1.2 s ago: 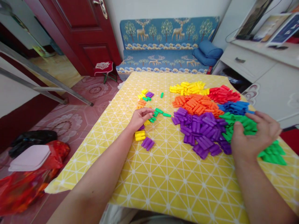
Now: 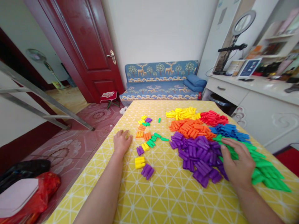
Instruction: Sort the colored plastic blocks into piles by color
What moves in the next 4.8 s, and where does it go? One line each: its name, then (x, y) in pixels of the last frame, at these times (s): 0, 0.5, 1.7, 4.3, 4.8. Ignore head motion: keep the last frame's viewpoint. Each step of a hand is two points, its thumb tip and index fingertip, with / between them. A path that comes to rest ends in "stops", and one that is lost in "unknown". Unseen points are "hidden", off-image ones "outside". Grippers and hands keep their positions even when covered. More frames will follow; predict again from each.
orange plastic block: (147, 136) (147, 136) (191, 120) hidden hidden
orange three-tube block: (139, 134) (141, 134) (144, 138) (142, 152) (142, 152)
left hand: (131, 135)/(128, 131) (140, 138)/(139, 132) (145, 142)/(147, 135) (109, 137)/(107, 146) (102, 151)/(101, 154)
right hand: (223, 147)/(221, 142) (179, 146)/(173, 140) (188, 119)/(188, 118) unknown

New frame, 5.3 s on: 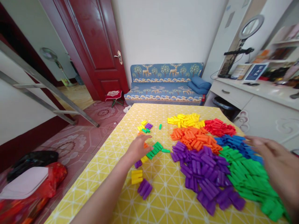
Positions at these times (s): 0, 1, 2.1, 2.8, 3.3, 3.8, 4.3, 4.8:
orange three-tube block: (145, 146) (145, 146) (145, 146) (145, 146) (145, 146) (145, 146) (151, 155) (151, 155)
orange plastic block: (141, 134) (141, 134) (141, 134) (141, 134) (141, 136) (152, 139) stops
green plastic block: (158, 146) (159, 158) (208, 151) (243, 162) hidden hidden hidden hidden
green plastic block: (155, 150) (156, 160) (156, 163) (156, 163) (156, 163) (161, 163) (163, 156) (169, 164)
green three-tube block: (151, 154) (151, 154) (151, 154) (151, 154) (151, 154) (157, 157) stops
yellow plastic block: (144, 159) (144, 159) (144, 159) (144, 159) (144, 159) (144, 159) (148, 168) (147, 165)
left hand: (150, 146)/(150, 136) (162, 150)/(162, 152) (164, 151)/(162, 156) (163, 152)/(163, 155) (147, 134)/(153, 140) (147, 141)/(148, 140) (159, 156)/(160, 151) (158, 155)/(158, 153)

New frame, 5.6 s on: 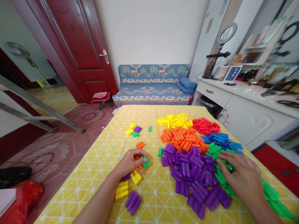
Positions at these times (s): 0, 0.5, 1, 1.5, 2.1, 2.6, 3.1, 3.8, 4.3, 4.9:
small green block: (160, 152) (160, 152) (160, 152) (160, 152) (160, 152) (154, 141) (148, 142) (139, 143) (152, 155) (154, 158)
small green block: (150, 129) (150, 129) (150, 129) (150, 129) (150, 129) (150, 129) (149, 126) (141, 138) (148, 156) (147, 157)
left hand: (147, 160)/(147, 158) (142, 150)/(145, 147) (129, 140)/(134, 136) (145, 134)/(142, 127) (160, 146)/(162, 144) (153, 145)/(157, 143) (150, 133)/(154, 128) (140, 139)/(142, 135) (149, 153)/(150, 151) (147, 146)/(144, 151)
right hand: (219, 161)/(218, 158) (180, 169)/(176, 161) (142, 169)/(144, 153) (144, 166)/(147, 153) (148, 163)/(147, 155) (147, 164)/(143, 161) (146, 165)/(142, 163) (149, 162)/(149, 151) (151, 157)/(150, 150) (150, 158)/(149, 154)

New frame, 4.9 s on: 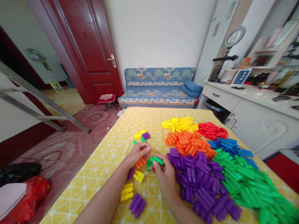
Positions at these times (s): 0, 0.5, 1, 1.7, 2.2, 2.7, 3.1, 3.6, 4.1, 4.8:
orange plastic block: (145, 147) (145, 147) (145, 147) (145, 147) (145, 147) (146, 155) (148, 155) (147, 158) (196, 132) (195, 136)
green three-tube block: (149, 165) (149, 165) (149, 165) (149, 165) (151, 164) (152, 163) (150, 167) (156, 170) (162, 173) (162, 173)
small green block: (158, 161) (241, 152) (241, 159) hidden hidden hidden hidden hidden hidden hidden
small green block: (152, 159) (231, 150) (249, 166) hidden hidden hidden hidden hidden hidden hidden
small green block: (143, 139) (143, 139) (143, 139) (143, 141) (144, 144) (145, 147) (146, 150) stops
small green block: (135, 142) (135, 142) (135, 142) (137, 144) (137, 147) (137, 149) stops
left hand: (152, 148)/(149, 154) (149, 147)/(148, 151) (149, 148)/(149, 150) (143, 146)/(145, 138) (144, 151)/(148, 144) (146, 149)/(148, 150) (141, 155)/(150, 150) (146, 152)/(149, 149) stops
right hand: (155, 161)/(154, 157) (231, 151)/(235, 147) (235, 158)/(237, 154) (159, 171)/(152, 156) (153, 168)/(148, 156) (152, 166)/(152, 151) (151, 170)/(145, 158) (150, 165)/(146, 164) (193, 133)/(192, 130) (196, 135)/(195, 133)

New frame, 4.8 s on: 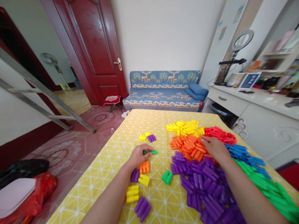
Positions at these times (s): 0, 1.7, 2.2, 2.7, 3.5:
green three-tube block: (167, 177) (177, 156) (213, 162) (253, 170) hidden
right hand: (202, 139)/(202, 138) (180, 160)/(177, 152) unknown

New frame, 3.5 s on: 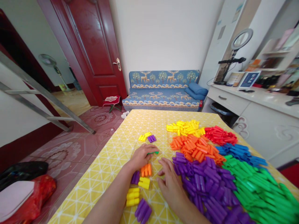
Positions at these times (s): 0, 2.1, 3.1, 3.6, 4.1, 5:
small green block: (156, 152) (254, 167) hidden hidden hidden hidden
left hand: (152, 155)/(160, 152) (151, 150)/(152, 152) (145, 142)/(147, 144) (163, 141)/(165, 139) (169, 145)/(170, 136) (152, 128)/(150, 123)
right hand: (165, 180)/(157, 162) (245, 160)/(245, 161) (142, 187)/(143, 164) (141, 176)/(142, 161) (142, 176)/(142, 160) (144, 176)/(142, 163)

